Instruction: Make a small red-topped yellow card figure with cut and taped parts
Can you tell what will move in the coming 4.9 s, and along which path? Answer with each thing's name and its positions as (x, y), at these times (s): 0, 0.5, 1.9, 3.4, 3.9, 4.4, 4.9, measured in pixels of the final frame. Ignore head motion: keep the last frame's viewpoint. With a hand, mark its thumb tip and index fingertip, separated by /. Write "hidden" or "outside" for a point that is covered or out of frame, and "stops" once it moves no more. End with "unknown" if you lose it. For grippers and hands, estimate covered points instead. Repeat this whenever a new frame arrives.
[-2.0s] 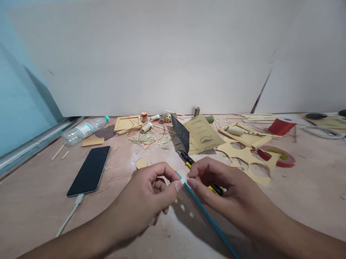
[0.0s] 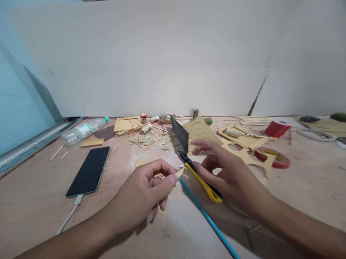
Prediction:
small pale yellow cylinder figure with red top band: (142, 164) (142, 164) (161, 169) (173, 179) stops
small taped yellow card strip: (179, 173) (180, 182) (183, 171) (184, 183) stops
left hand: (178, 174)/(173, 181) (183, 178)/(177, 187) (160, 158)/(166, 153) (181, 173)/(180, 173) (182, 176)/(179, 172) (179, 171)/(179, 174) (182, 175)/(179, 174)
right hand: (197, 162)/(190, 147) (195, 176)/(188, 181) (183, 174)/(188, 182) (186, 191)/(194, 200) (187, 195)/(192, 200) (187, 195)/(191, 198) (185, 194)/(190, 197)

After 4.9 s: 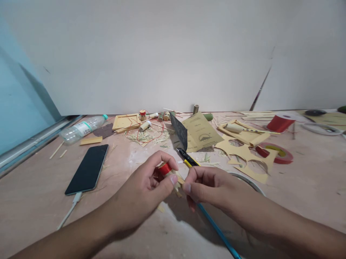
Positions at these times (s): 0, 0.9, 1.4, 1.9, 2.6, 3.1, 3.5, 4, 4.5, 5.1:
small pale yellow cylinder figure with red top band: (169, 176) (167, 174) (174, 183) (166, 173) (170, 177) stops
left hand: (179, 172)/(176, 172) (176, 169)/(172, 168) (187, 177)/(184, 180) (175, 169)/(174, 169) (174, 174)/(180, 176) (176, 176)/(179, 176) (177, 176)/(179, 176) (177, 178)/(178, 177) (176, 175)/(175, 175) (177, 176)/(176, 175)
right hand: (182, 191)/(187, 195) (180, 181)/(190, 194) (175, 179)/(175, 183) (178, 178)/(188, 186) (181, 181)/(187, 189) (175, 183)/(188, 190) (175, 180)/(187, 190) (177, 177)/(190, 191) (180, 175)/(191, 189) (180, 183)/(190, 193)

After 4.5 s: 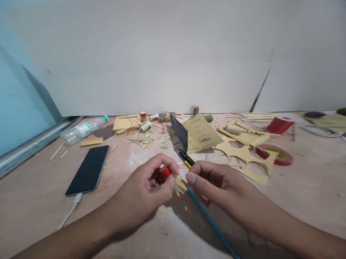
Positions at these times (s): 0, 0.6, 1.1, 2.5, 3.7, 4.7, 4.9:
small pale yellow cylinder figure with red top band: (171, 179) (171, 179) (171, 179) (176, 187) (177, 193) (181, 176) (179, 184)
small taped yellow card strip: (181, 184) (180, 182) (180, 182) (181, 182) (185, 195) hidden hidden
left hand: (177, 176)/(176, 176) (177, 177)/(177, 176) (179, 177)/(177, 177) (183, 176)/(186, 176) (181, 175)/(191, 171) (160, 209)/(163, 212) (159, 209)/(161, 213)
right hand: (180, 176)/(192, 190) (181, 184)/(191, 194) (182, 185)/(190, 195) (178, 193)/(181, 190) (181, 180)/(169, 199) (181, 170)/(175, 161) (178, 187)/(175, 177)

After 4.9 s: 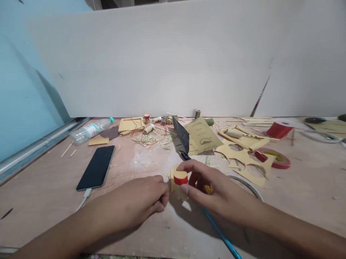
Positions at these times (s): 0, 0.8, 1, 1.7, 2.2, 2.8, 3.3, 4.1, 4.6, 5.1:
small pale yellow cylinder figure with red top band: (181, 182) (182, 183) (183, 180) (182, 179) (183, 177) (183, 177) (182, 199) stops
small yellow card strip with white tape backing: hidden (173, 181) (175, 181) (178, 183) (178, 181) (178, 183) (176, 171) (182, 177) (183, 180) (184, 180)
left hand: (163, 205)/(164, 209) (175, 179)/(171, 179) (180, 178)/(174, 179) (181, 176)/(172, 183) (177, 175)/(173, 181) (178, 179)/(174, 185) (180, 166)/(174, 177) (181, 171)/(181, 181) (183, 175)/(179, 183) (184, 174)/(179, 183)
right hand: (180, 184)/(178, 176) (181, 176)/(178, 176) (181, 173)/(178, 173) (183, 172)/(178, 171) (182, 171)/(178, 168) (182, 170)/(178, 167) (182, 214)/(179, 202) (187, 177)/(189, 186) (183, 179)/(185, 187) (182, 182)/(188, 189)

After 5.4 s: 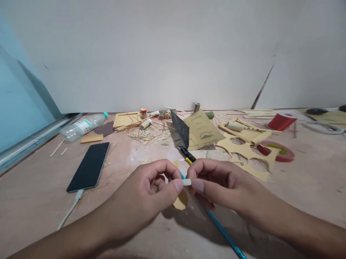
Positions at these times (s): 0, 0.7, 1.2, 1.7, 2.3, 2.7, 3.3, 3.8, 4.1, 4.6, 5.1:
left hand: (186, 178)/(180, 188) (187, 186)/(182, 196) (190, 186)/(184, 197) (190, 185)/(183, 195) (192, 181)/(183, 195) (182, 187)/(184, 187) (183, 187)/(187, 188) (181, 187)/(188, 187) (185, 187)/(188, 187) (182, 189)/(185, 188) (178, 189)/(185, 191)
right hand: (185, 179)/(190, 187) (181, 195)/(187, 194) (182, 196)/(190, 196) (184, 198)/(191, 197) (185, 186)/(192, 195) (184, 184)/(190, 192) stops

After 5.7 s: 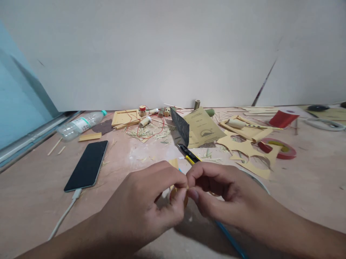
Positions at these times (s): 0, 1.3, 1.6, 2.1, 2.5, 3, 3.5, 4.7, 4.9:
small pale yellow cylinder figure with red top band: (183, 201) (183, 201) (183, 201) (183, 201) (183, 201) (183, 201) (183, 201) (178, 177) (179, 177)
small yellow card strip with white tape backing: (188, 188) (186, 183) (185, 178) (183, 169) (187, 172) (184, 170) (187, 174) (187, 179) (184, 182)
left hand: (179, 189)/(186, 197) (172, 182)/(176, 185) (153, 159)/(151, 163) (171, 175)/(178, 173) (169, 177)/(179, 178) (178, 173)/(174, 180) (181, 178)/(177, 183) (184, 171)/(189, 157) (185, 180)/(181, 148)
right hand: (185, 193)/(188, 197) (184, 187)/(191, 190) (184, 178)/(193, 185) (189, 168)/(192, 176) (188, 171)/(194, 183) (191, 169)/(190, 172) (195, 173)/(194, 180) (192, 176)/(195, 183) (191, 179)/(193, 187)

